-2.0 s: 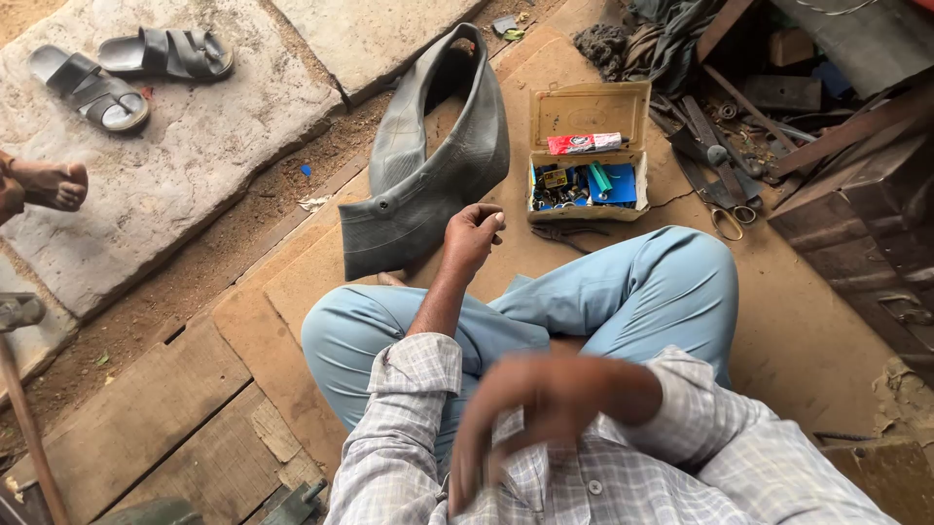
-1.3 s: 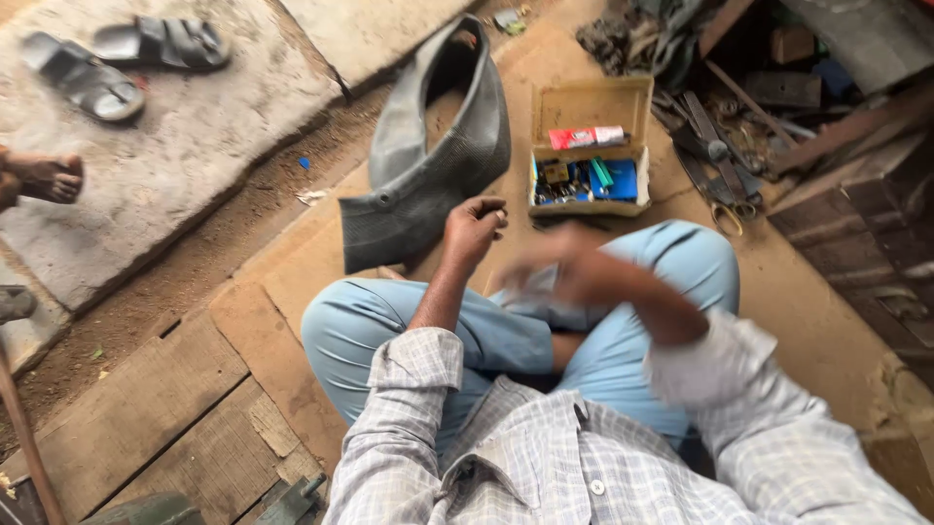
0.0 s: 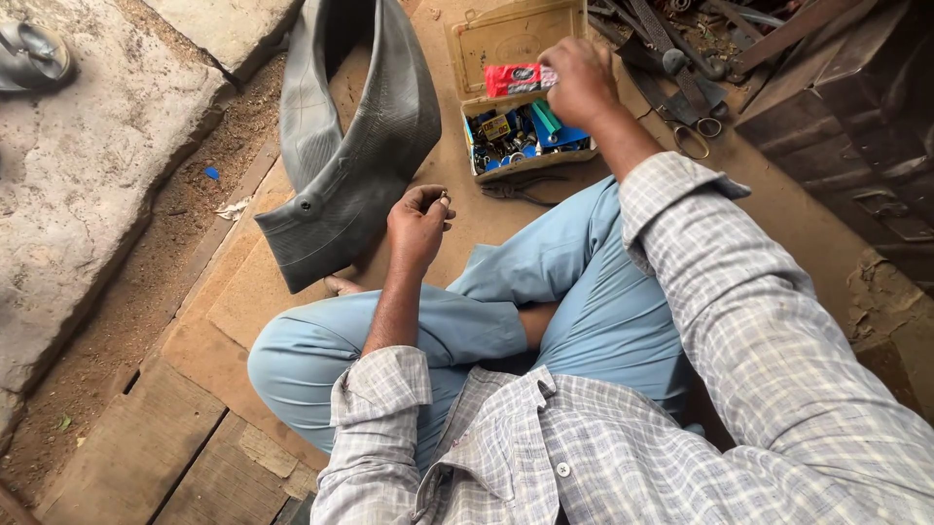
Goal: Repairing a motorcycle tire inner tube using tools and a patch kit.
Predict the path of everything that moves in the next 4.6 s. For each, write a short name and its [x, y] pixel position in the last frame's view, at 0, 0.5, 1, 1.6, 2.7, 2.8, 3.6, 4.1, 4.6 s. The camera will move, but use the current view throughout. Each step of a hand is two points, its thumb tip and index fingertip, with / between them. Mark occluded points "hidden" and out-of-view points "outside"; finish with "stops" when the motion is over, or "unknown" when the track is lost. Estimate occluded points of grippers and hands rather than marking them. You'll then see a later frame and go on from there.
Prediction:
red and white glue tube: [520, 79] [575, 94] [536, 128] [531, 109] [526, 123] stops
blue patch sheet: [560, 127] [560, 127] [530, 133] [511, 145] stops
right hand: [563, 82]/[542, 65] [596, 107]/[593, 83] [529, 143]/[545, 127] [544, 108]/[549, 101] [578, 53]/[588, 41] [583, 43]/[591, 36] [616, 26]/[593, 47] [613, 30]/[588, 54] [612, 30]/[587, 56]

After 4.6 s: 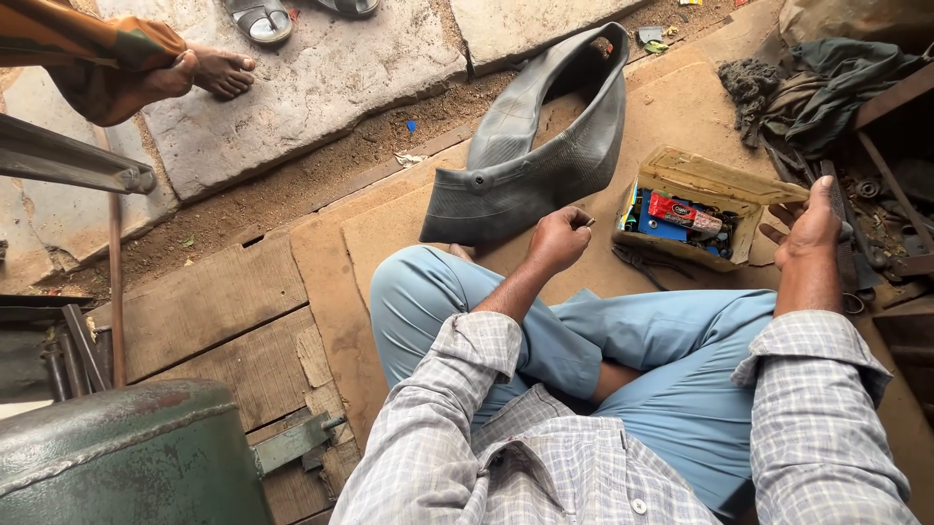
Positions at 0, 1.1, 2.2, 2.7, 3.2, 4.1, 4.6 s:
right hand: [833, 176]/[789, 186] [819, 182]/[785, 186] [762, 209]/[767, 194] [763, 209]/[769, 195] [764, 208]/[769, 195] [792, 199]/[794, 192] [713, 206]/[705, 197]

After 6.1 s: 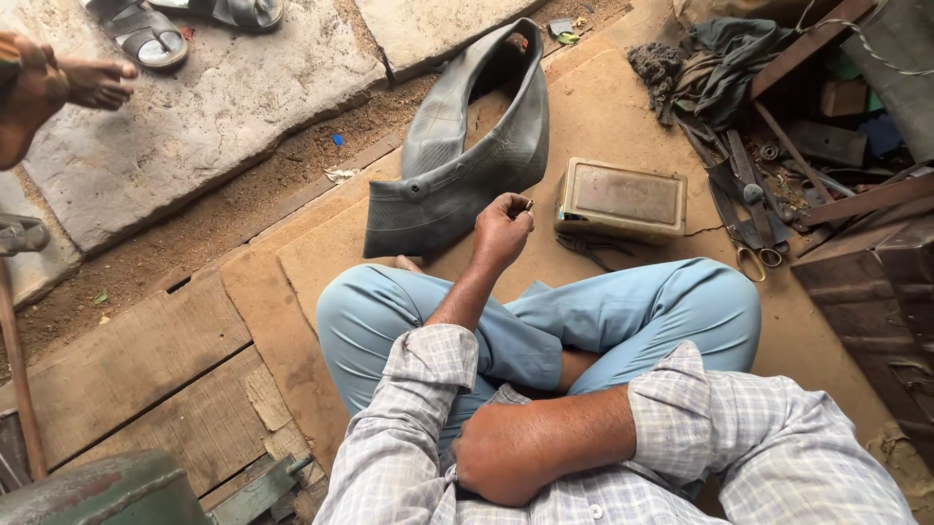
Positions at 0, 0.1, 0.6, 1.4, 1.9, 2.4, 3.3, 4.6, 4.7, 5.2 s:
small brass valve stem: [527, 207] [529, 207] [530, 205] [541, 214] [538, 216] [546, 225] [548, 230] [543, 230] [544, 232] [498, 188]
small metal valve key: hidden hidden hidden [566, 210] [555, 214] [562, 226] [564, 229] [566, 227] [566, 227] [584, 218]
left hand: [529, 211]/[529, 206] [528, 211]/[529, 207] [534, 212]/[530, 209] [541, 223]/[543, 211] [540, 224]/[541, 210] [543, 231]/[548, 220] [549, 233]/[547, 230] [544, 234]/[545, 230] [543, 236]/[544, 231] [491, 184]/[502, 181]
right hand: [493, 485]/[491, 471] [497, 484]/[491, 472] [494, 497]/[480, 486] [579, 207]/[574, 200] [568, 208]/[564, 202] [570, 217]/[569, 228] [561, 227]/[557, 235] [556, 230]/[555, 225] [557, 229]/[556, 225] [600, 213]/[597, 200]

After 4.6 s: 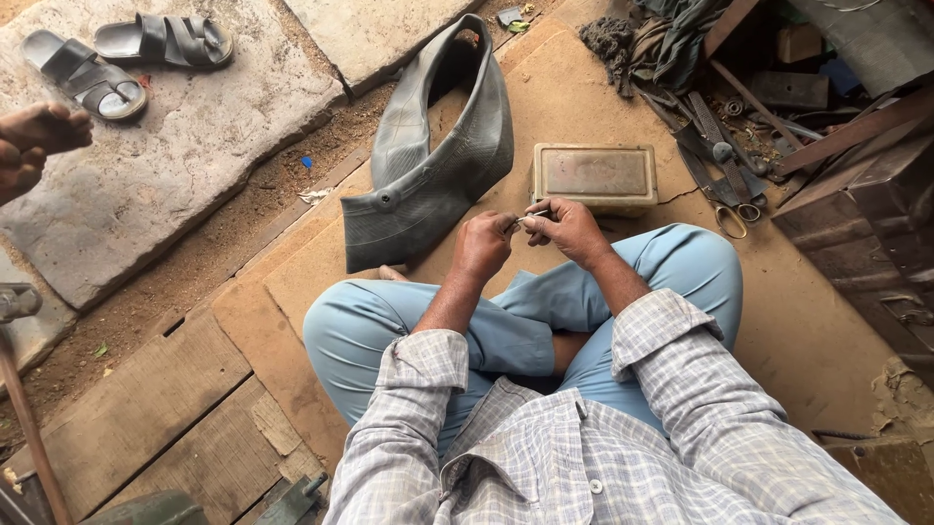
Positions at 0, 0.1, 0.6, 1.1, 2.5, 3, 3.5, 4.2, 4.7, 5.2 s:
grey rubber inner tube: [448, 160] [448, 160] [448, 160] [441, 168] [475, 152] [476, 153] [476, 153] [450, 172] stops
hinged plastic patch kit box: [594, 176] [594, 176] [594, 176] [594, 176] [629, 166] [616, 157] [612, 177] stops
small brass valve stem: [515, 222] [516, 223] [464, 187] [443, 176] hidden hidden hidden hidden hidden hidden
dark metal pliers: [571, 230] [571, 230] [571, 230] [571, 230] [571, 230] [571, 230] [565, 232] [552, 183] [760, 150] hidden
small metal valve key: [537, 214] [538, 214] [553, 203] [534, 217] hidden hidden hidden hidden hidden hidden
left hand: [517, 225]/[516, 221] [516, 227]/[516, 223] [456, 185]/[467, 180] [444, 175]/[425, 174] [488, 184]/[491, 171] [574, 170]/[576, 159] [463, 150]/[453, 135] [414, 174]/[402, 163] stops
right hand: [528, 220]/[527, 214] [528, 218]/[527, 214] [567, 196]/[563, 184] [530, 219]/[532, 216] [573, 197]/[589, 199] [633, 163]/[627, 154] [557, 238]/[573, 224] [545, 202]/[555, 186] [731, 165]/[753, 156] [687, 215]/[713, 195]

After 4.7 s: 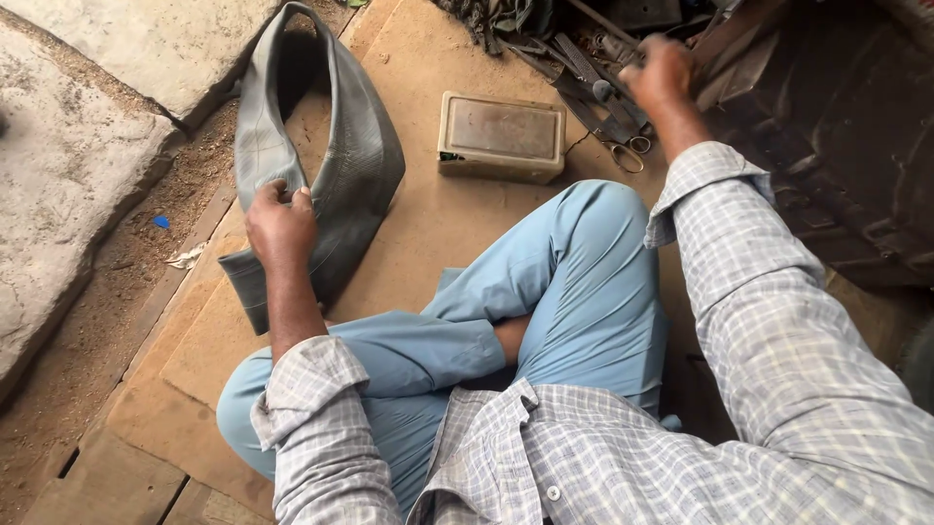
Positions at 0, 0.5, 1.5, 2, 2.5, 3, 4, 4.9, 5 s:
dark grey sandpaper piece: [574, 89] [574, 89] [569, 93] [582, 103] [562, 47] [537, 45] stops
left hand: [302, 194]/[281, 186] [302, 201]/[280, 189] [322, 214]/[280, 194] [331, 212]/[307, 203] [329, 194]/[319, 191] [406, 218]/[386, 211] [382, 184]/[369, 176] [371, 196]/[384, 183] [368, 196]/[381, 182]
right hand: [615, 82]/[632, 68] [590, 144]/[607, 117] [588, 104]/[588, 75] [598, 95]/[598, 95] [628, 20]/[628, 16] [604, 63]/[602, 50] [603, 24]/[602, 20] [415, 163]/[409, 161] [433, 166]/[430, 167]

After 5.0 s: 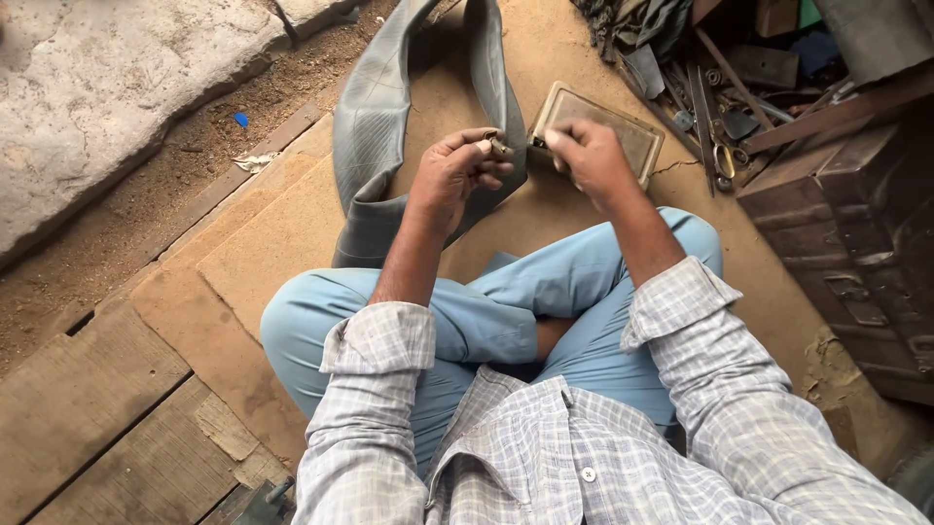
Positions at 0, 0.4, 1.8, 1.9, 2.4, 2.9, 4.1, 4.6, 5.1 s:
hinged plastic patch kit box: [601, 136] [594, 137] [629, 117] [636, 118] [636, 118] [636, 118] [636, 118] [624, 127] [624, 123]
small brass valve stem: [498, 146] [490, 140] [498, 143] [496, 144] [491, 136] [491, 141] [517, 158] hidden hidden
left hand: [485, 145]/[500, 137] [474, 137]/[500, 138] [487, 139]/[494, 136] [487, 141]/[495, 135] [486, 142]/[493, 125] [489, 144]/[493, 127] [520, 165]/[519, 152] [583, 211]/[585, 205] [576, 213]/[577, 210]
right hand: [548, 142]/[541, 142] [583, 190]/[578, 188] [649, 126]/[644, 117] [635, 135]/[631, 129] [621, 147]/[630, 126] [617, 150]/[624, 144] [604, 164]/[598, 146] [630, 201]/[601, 195] [620, 177]/[610, 169]

